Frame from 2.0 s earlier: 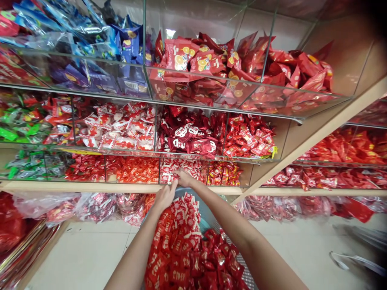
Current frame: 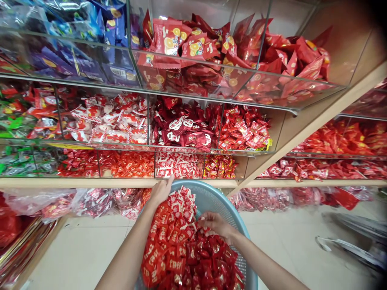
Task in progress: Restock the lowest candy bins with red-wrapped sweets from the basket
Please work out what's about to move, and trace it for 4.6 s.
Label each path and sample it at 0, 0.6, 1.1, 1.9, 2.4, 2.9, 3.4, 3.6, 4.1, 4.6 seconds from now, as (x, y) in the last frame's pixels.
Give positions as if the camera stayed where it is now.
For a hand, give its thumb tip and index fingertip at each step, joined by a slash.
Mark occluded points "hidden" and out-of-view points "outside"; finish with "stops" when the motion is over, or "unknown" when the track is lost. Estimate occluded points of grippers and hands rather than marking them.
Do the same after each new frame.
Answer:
handful of red-and-white wrapped sweets: hidden hidden (195, 220) (200, 216) (199, 223) (197, 224) (194, 225) (195, 223) (186, 169) hidden
right hand: (200, 222)/(201, 222) (197, 220)/(200, 220) (190, 224)/(194, 222) (201, 216)/(200, 212) (197, 227)/(200, 226) (193, 225)/(197, 224) (189, 225)/(193, 224) (190, 225)/(197, 221) (183, 174)/(184, 168) (173, 173)/(171, 159)

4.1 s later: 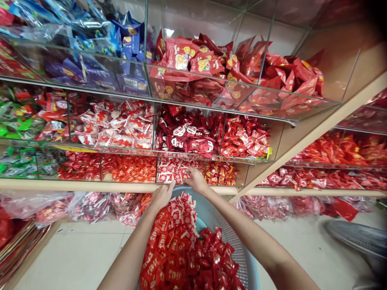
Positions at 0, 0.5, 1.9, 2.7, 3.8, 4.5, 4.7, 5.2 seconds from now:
handful of red-and-white wrapped sweets: hidden hidden hidden (189, 218) (194, 210) (190, 210) (190, 210) (192, 201)
right hand: (184, 180)/(186, 173) (175, 179)/(173, 164) (182, 170)/(182, 168) (186, 224)/(185, 218) (189, 211)/(189, 211) (187, 212)/(187, 209) (186, 211)/(186, 209) (190, 201)/(189, 196)

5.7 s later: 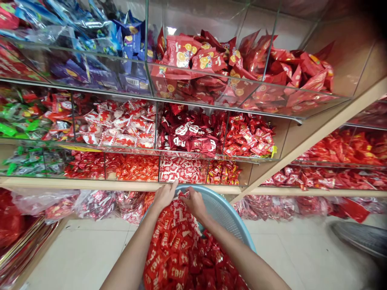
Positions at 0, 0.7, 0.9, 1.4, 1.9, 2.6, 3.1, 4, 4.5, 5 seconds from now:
handful of red-and-white wrapped sweets: (186, 196) (183, 171) hidden hidden hidden hidden hidden hidden hidden hidden
right hand: (183, 195)/(184, 191) (182, 181)/(180, 171) (184, 182)/(178, 173) (184, 178)/(178, 174) (183, 176)/(182, 176) (186, 176)/(186, 175) (192, 215)/(192, 213) (195, 227)/(194, 222) (193, 233)/(192, 227) (199, 230)/(195, 225)

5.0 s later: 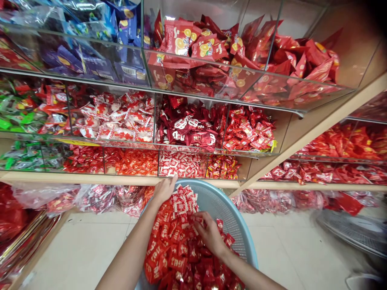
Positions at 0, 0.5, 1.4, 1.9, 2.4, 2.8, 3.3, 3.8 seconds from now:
handful of red-and-white wrapped sweets: (197, 220) (203, 213) (200, 213) (199, 213) (197, 212) (204, 209) (204, 204) (189, 204)
right hand: (198, 222)/(194, 217) (199, 212)/(198, 209) (195, 214)/(197, 208) (193, 216)/(197, 208) (191, 216)/(194, 208) (202, 206)/(202, 205) (202, 203)/(203, 199) (183, 205)/(185, 202)

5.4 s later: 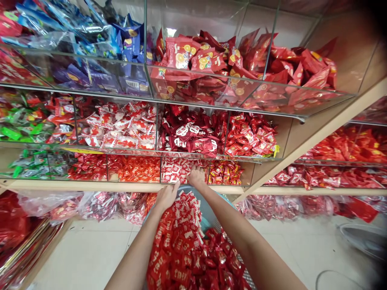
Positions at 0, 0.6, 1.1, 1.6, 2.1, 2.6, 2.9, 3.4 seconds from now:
handful of red-and-white wrapped sweets: hidden hidden hidden hidden (192, 181) (182, 192) (188, 189) (192, 200)
right hand: (186, 176)/(193, 167) (185, 177)/(193, 167) (188, 176)/(189, 168) (189, 168)/(191, 162) (187, 183)/(188, 180) (178, 194)/(175, 188) (181, 191)/(183, 187) (187, 203)/(188, 204)

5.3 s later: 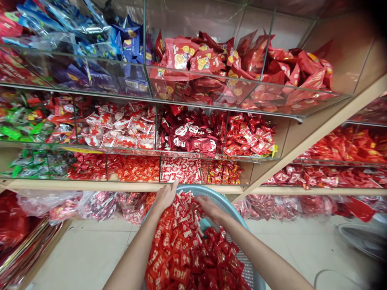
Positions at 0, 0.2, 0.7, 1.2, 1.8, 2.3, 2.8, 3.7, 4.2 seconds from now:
handful of red-and-white wrapped sweets: hidden (194, 199) (195, 201) (198, 198) (196, 193) (191, 188) (188, 190) (190, 185) (190, 167)

